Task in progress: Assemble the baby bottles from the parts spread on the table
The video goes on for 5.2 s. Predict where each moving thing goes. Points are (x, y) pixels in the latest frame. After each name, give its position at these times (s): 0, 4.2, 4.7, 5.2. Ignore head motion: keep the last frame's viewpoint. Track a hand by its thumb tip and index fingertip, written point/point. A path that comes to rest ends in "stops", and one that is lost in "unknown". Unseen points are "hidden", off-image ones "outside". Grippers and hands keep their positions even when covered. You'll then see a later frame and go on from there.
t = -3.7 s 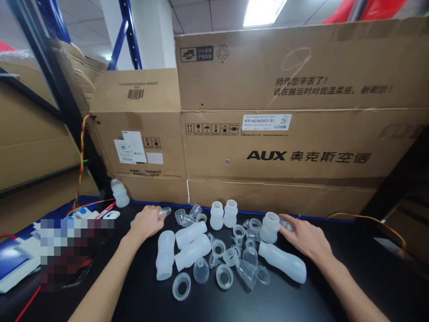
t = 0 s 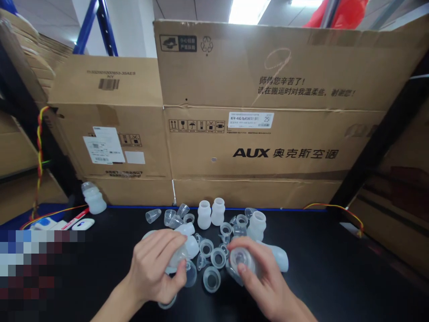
frosted baby bottle: (163, 252) (139, 224) (137, 220) (161, 240)
tall frosted baby bottle: (253, 262) (249, 258) (251, 268) (254, 277)
screw collar with nipple: (180, 254) (141, 214) (143, 212) (170, 235)
screw collar with nipple: (239, 260) (243, 246) (246, 248) (248, 251)
left hand: (179, 256)/(188, 243) (146, 212)/(146, 213) (149, 215)/(143, 212) (177, 238)/(174, 227)
right hand: (239, 266)/(232, 251) (235, 237)/(231, 243) (236, 234)/(233, 239) (236, 236)/(230, 241)

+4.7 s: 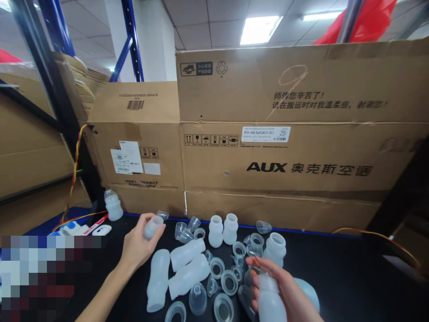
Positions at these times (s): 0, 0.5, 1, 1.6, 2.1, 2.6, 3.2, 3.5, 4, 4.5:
frosted baby bottle: (150, 231) (173, 255) (206, 317) (144, 232) (156, 232) stops
tall frosted baby bottle: (271, 301) (277, 313) (276, 302) (275, 292) (282, 285) outside (218, 306) (215, 314) (212, 320) (208, 291)
screw collar with nipple: (156, 223) (182, 251) (220, 314) (246, 265) hidden hidden hidden hidden hidden hidden
screw collar with nipple: (263, 276) (265, 281) hidden hidden (260, 270) (267, 299) (241, 300) (244, 309) (249, 311) (253, 266)
left hand: (162, 226)/(156, 222) (188, 254)/(186, 242) (219, 317)/(227, 279) (160, 220)/(151, 219) (165, 224)/(157, 218) outside (204, 304)/(223, 290) outside/(219, 288) (215, 292)/outside (215, 283)/(216, 284)

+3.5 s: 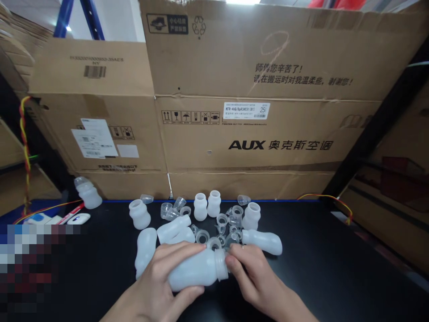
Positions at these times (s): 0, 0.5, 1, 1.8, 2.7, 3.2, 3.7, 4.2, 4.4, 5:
tall frosted baby bottle: (194, 270) (191, 275) (189, 254) (185, 237) (290, 215) (270, 212) stops
screw collar with nipple: (223, 264) (226, 264) (232, 231) hidden (232, 242) stops
left hand: (192, 285)/(200, 251) (197, 255)/(206, 284) (196, 248)/(198, 249) (190, 242)/(188, 222) (122, 202)/(126, 198) (109, 201)/(128, 198) (114, 199)/(135, 198) (123, 204)/(128, 197) (158, 229)/(163, 225) (205, 277)/(209, 269)
right hand: (226, 260)/(239, 276) (233, 257)/(229, 266) (234, 236)/(226, 222) (226, 245)/(218, 236) (288, 202)/(293, 198) (281, 202)/(269, 200) (297, 198)/(279, 200) (289, 203)/(282, 207) (252, 232)/(252, 242) (222, 258)/(220, 259)

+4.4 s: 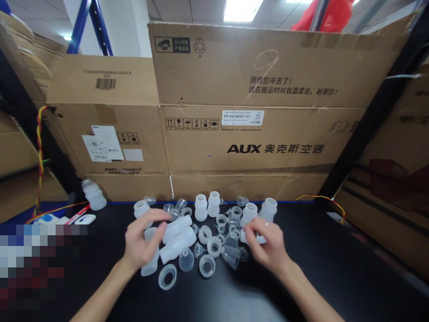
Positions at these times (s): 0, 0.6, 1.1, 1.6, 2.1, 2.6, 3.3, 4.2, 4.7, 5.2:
screw collar with nipple: (231, 241) (231, 241) (231, 241) (231, 241) (231, 241) (231, 241) (214, 247) (213, 247) (214, 253) (213, 266)
left hand: (163, 226)/(167, 222) (206, 271)/(209, 263) (196, 254)/(207, 247) (195, 246)/(207, 239) (193, 245)/(203, 236) (192, 246)/(199, 242) (199, 252)/(202, 248) (203, 261)/(210, 256) (199, 269)/(215, 262) (199, 275)/(220, 273)
right hand: (249, 228)/(249, 239) (222, 253)/(220, 255) (244, 243)/(237, 243) (252, 244)/(244, 242) (231, 256)/(237, 244) (231, 243)/(227, 236) (219, 259)/(212, 229) (218, 260)/(213, 230) (220, 267)/(215, 233) (218, 280)/(213, 243)

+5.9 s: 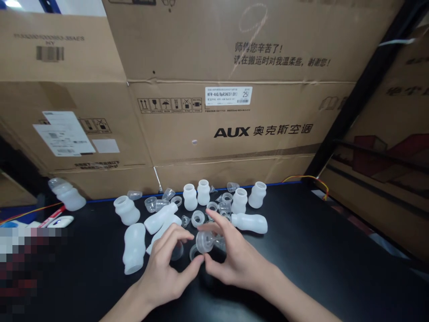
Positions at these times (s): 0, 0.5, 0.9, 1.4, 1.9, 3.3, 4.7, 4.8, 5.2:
tall frosted baby bottle: (250, 223) (250, 223) (250, 223) (250, 223) (249, 223) (217, 237) (213, 244) (213, 242) (212, 247)
screw collar with nipple: (205, 241) (204, 251) (203, 239) (201, 234) (194, 220) (194, 236) (191, 241) (191, 238) (190, 242)
left hand: (195, 253)/(196, 241) (203, 253)/(206, 262) (190, 243)/(193, 242) (185, 237)/(190, 238) (179, 229)/(182, 231) (184, 238)/(182, 240) (184, 240)/(168, 203) (191, 248)/(164, 203) (190, 249)/(194, 233)
right hand: (210, 258)/(208, 211) (209, 263)/(199, 219) (212, 250)/(217, 204) (221, 234)/(218, 208) (251, 230)/(246, 218) (217, 247)/(209, 228) (213, 252)/(205, 235) stops

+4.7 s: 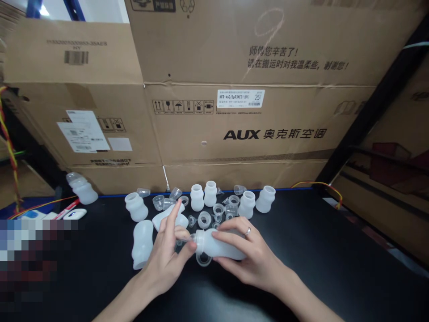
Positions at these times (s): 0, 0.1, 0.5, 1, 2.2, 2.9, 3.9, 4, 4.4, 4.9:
tall frosted baby bottle: (223, 245) (224, 243) (222, 247) (223, 247) (244, 217) (283, 198) stops
screw collar with nipple: (200, 241) (200, 237) (198, 242) (199, 243) (226, 199) (287, 187) stops
translucent screw collar: (204, 257) (204, 257) (204, 257) (204, 257) (204, 257) (205, 256) (204, 252) (207, 251) (201, 244) (196, 228)
clear silicone nipple: (240, 242) (240, 242) (240, 242) (240, 242) (240, 242) (240, 242) (239, 228) (241, 221) (229, 230) hidden
clear bottle cap: (229, 245) (229, 245) (229, 245) (229, 245) (229, 245) (229, 245) (225, 249) (224, 260) (224, 260) (199, 291)
left hand: (192, 239)/(177, 201) (198, 248)/(174, 202) (198, 248)/(202, 233) (198, 246)/(199, 238) (194, 242)/(186, 210) (201, 256)/(211, 256) (198, 257)/(205, 265) (196, 257)/(205, 264) (195, 251)/(206, 236) (191, 237)/(187, 238)
right hand: (221, 254)/(214, 236) (222, 253)/(215, 236) (222, 256)/(214, 238) (221, 256)/(213, 239) (250, 219)/(248, 203) (277, 199)/(298, 182) (245, 237)/(241, 229) (245, 227)/(243, 220) (230, 235)/(228, 226) outside/(206, 309)

